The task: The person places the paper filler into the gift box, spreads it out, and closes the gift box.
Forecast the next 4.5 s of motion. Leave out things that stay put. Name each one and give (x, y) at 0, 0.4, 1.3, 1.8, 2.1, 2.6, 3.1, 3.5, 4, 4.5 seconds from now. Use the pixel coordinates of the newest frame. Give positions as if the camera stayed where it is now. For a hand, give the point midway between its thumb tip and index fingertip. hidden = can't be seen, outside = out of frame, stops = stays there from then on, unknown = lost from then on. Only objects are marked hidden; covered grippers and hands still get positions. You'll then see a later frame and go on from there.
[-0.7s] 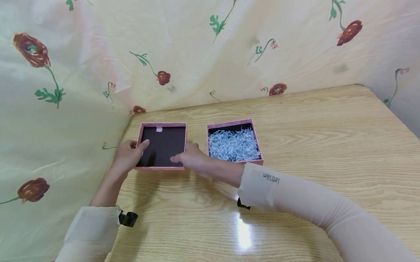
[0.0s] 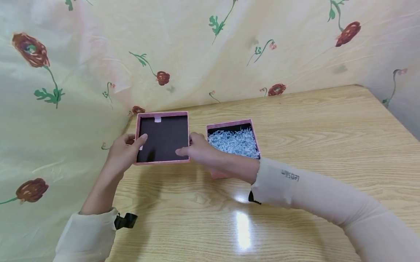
pink gift box lid: (163, 138) (165, 136) (179, 130) (193, 127) (203, 123) (225, 117) (224, 114) (224, 112) stops
left hand: (149, 135) (151, 133) (165, 131) (177, 128) (188, 125) (208, 122) (204, 119) (196, 113) stops
right hand: (187, 147) (190, 146) (207, 136) (221, 133) (233, 129) (259, 122) (263, 115) (266, 109) (267, 109) (264, 106)

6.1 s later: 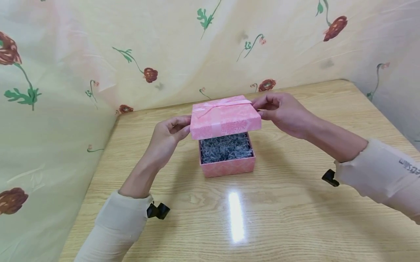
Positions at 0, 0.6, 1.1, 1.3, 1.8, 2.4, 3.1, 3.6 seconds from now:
pink gift box lid: (224, 116) (223, 119) (223, 120) (223, 122) (223, 127) (225, 134) (225, 139) (226, 141)
left hand: (199, 125) (198, 130) (198, 133) (197, 135) (198, 140) (200, 148) (202, 153) (203, 155)
right hand: (260, 113) (260, 116) (262, 119) (262, 120) (262, 125) (264, 134) (262, 140) (263, 142)

